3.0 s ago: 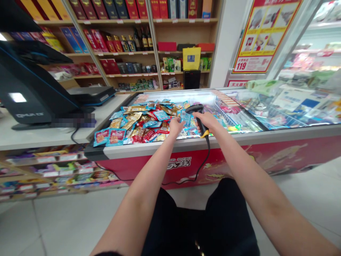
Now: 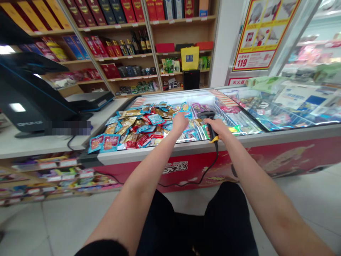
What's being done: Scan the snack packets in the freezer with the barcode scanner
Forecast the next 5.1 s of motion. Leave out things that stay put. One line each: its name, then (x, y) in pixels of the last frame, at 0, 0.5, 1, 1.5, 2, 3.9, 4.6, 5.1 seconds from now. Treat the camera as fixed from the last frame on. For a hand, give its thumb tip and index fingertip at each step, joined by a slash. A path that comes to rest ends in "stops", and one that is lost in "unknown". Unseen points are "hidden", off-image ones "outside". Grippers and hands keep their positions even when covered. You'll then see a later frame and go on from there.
black and yellow barcode scanner: (208, 119) (181, 118) (184, 115) (189, 114) (191, 114) (229, 108) (200, 112) (191, 114)
blue snack packet: (155, 119) (155, 119) (163, 115) (175, 118) (178, 117) hidden hidden hidden
left hand: (186, 118)/(187, 114) (160, 122)/(148, 119) (162, 119)/(158, 120) (176, 122)/(170, 122) (177, 122)/(172, 122) unknown
right hand: (203, 121)/(206, 124) (177, 122)/(180, 125) (179, 119)/(181, 122) (184, 117)/(187, 121) (186, 118)/(189, 121) (224, 110)/(226, 112) (196, 115)/(199, 117) (187, 117)/(189, 119)

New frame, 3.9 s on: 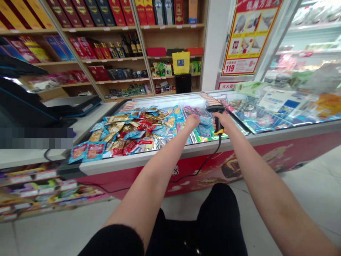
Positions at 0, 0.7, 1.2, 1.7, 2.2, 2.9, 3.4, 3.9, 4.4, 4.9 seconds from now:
black and yellow barcode scanner: (216, 113) (189, 117) (179, 119) (176, 118) (172, 120) (174, 120) (191, 113) (202, 113) (181, 117) (172, 120)
gold snack packet: hidden hidden (150, 120) (149, 121) (154, 119) (156, 118) (175, 115) (195, 118) (198, 119) (198, 119)
right hand: (212, 115)/(213, 117) (185, 120)/(188, 122) (176, 122)/(178, 124) (173, 121)/(175, 124) (168, 126)/(172, 128) (171, 126)/(174, 128) (186, 118)/(190, 119) (196, 116)/(200, 118) (177, 122)/(181, 123) (168, 126)/(172, 127)

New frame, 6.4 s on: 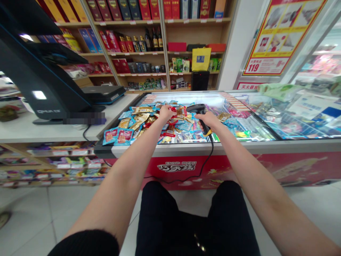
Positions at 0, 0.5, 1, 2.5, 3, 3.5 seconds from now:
black and yellow barcode scanner: (200, 112) (212, 112) (238, 111) (204, 115) (201, 116) (201, 112)
red snack packet: (179, 112) (191, 112) (227, 114) (224, 117) stops
blue snack packet: hidden hidden hidden (186, 116) (182, 112) (179, 107)
left hand: (176, 114)/(174, 111) (189, 115)/(186, 114) (220, 112)/(218, 114) (183, 118)/(182, 117) (180, 118)/(178, 114) (181, 114)/(177, 115)
right hand: (195, 117)/(198, 119) (207, 116)/(210, 118) (230, 114)/(234, 117) (200, 119)/(203, 121) (196, 121)/(201, 123) (197, 118)/(200, 122)

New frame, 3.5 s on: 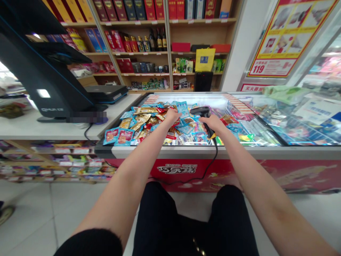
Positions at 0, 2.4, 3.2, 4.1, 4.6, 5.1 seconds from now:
black and yellow barcode scanner: (203, 114) (211, 118) (193, 110) (188, 109) (200, 112) (240, 110)
blue snack packet: (181, 109) (234, 120) hidden hidden hidden hidden
blue snack packet: hidden hidden (174, 110) (170, 111) (179, 111) (224, 117)
right hand: (199, 120)/(202, 124) (206, 123)/(210, 125) (189, 113)/(192, 116) (186, 114)/(188, 117) (197, 116)/(200, 118) (234, 113)/(237, 116)

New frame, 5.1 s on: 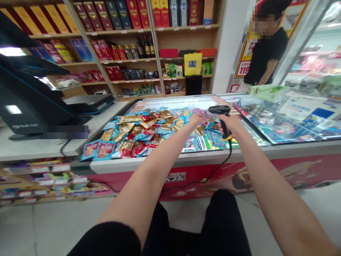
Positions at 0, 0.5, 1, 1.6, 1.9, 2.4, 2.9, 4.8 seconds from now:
black and yellow barcode scanner: (222, 114) (204, 119) (194, 116) (190, 122) (185, 126) (185, 127) (179, 121) (228, 120)
gold snack packet: hidden (168, 122) (166, 120) (171, 131) (169, 127) (168, 124) hidden hidden
left hand: (207, 120)/(205, 119) (169, 112)/(165, 109) (173, 114)/(168, 110) (175, 131)/(177, 128) (172, 130)/(165, 127) (166, 131)/(163, 124) unknown
right hand: (217, 117)/(220, 121) (200, 122)/(204, 125) (190, 119)/(194, 124) (187, 126)/(190, 128) (182, 130)/(185, 132) (181, 131)/(184, 134) (176, 128)/(178, 126) (221, 124)/(224, 127)

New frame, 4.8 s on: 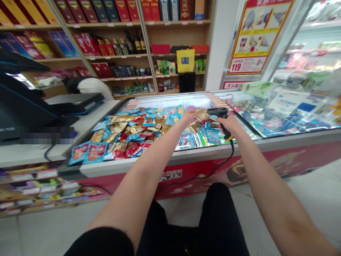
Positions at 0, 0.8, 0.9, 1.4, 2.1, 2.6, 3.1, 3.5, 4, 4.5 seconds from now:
black and yellow barcode scanner: (221, 116) (197, 122) (188, 123) (177, 124) (165, 124) (163, 123) (165, 123) (189, 122) (227, 117) (212, 121)
gold snack packet: (167, 129) (168, 136) (167, 133) (165, 134) (145, 122) (147, 121) (148, 121) (169, 117) (213, 117) hidden
right hand: (215, 121)/(218, 123) (193, 127)/(196, 129) (185, 129)/(188, 130) (174, 132)/(177, 132) (162, 131)/(166, 133) (159, 130)/(164, 134) (164, 131)/(167, 134) (186, 128)/(189, 130) (221, 122)/(224, 125) (207, 126)/(211, 127)

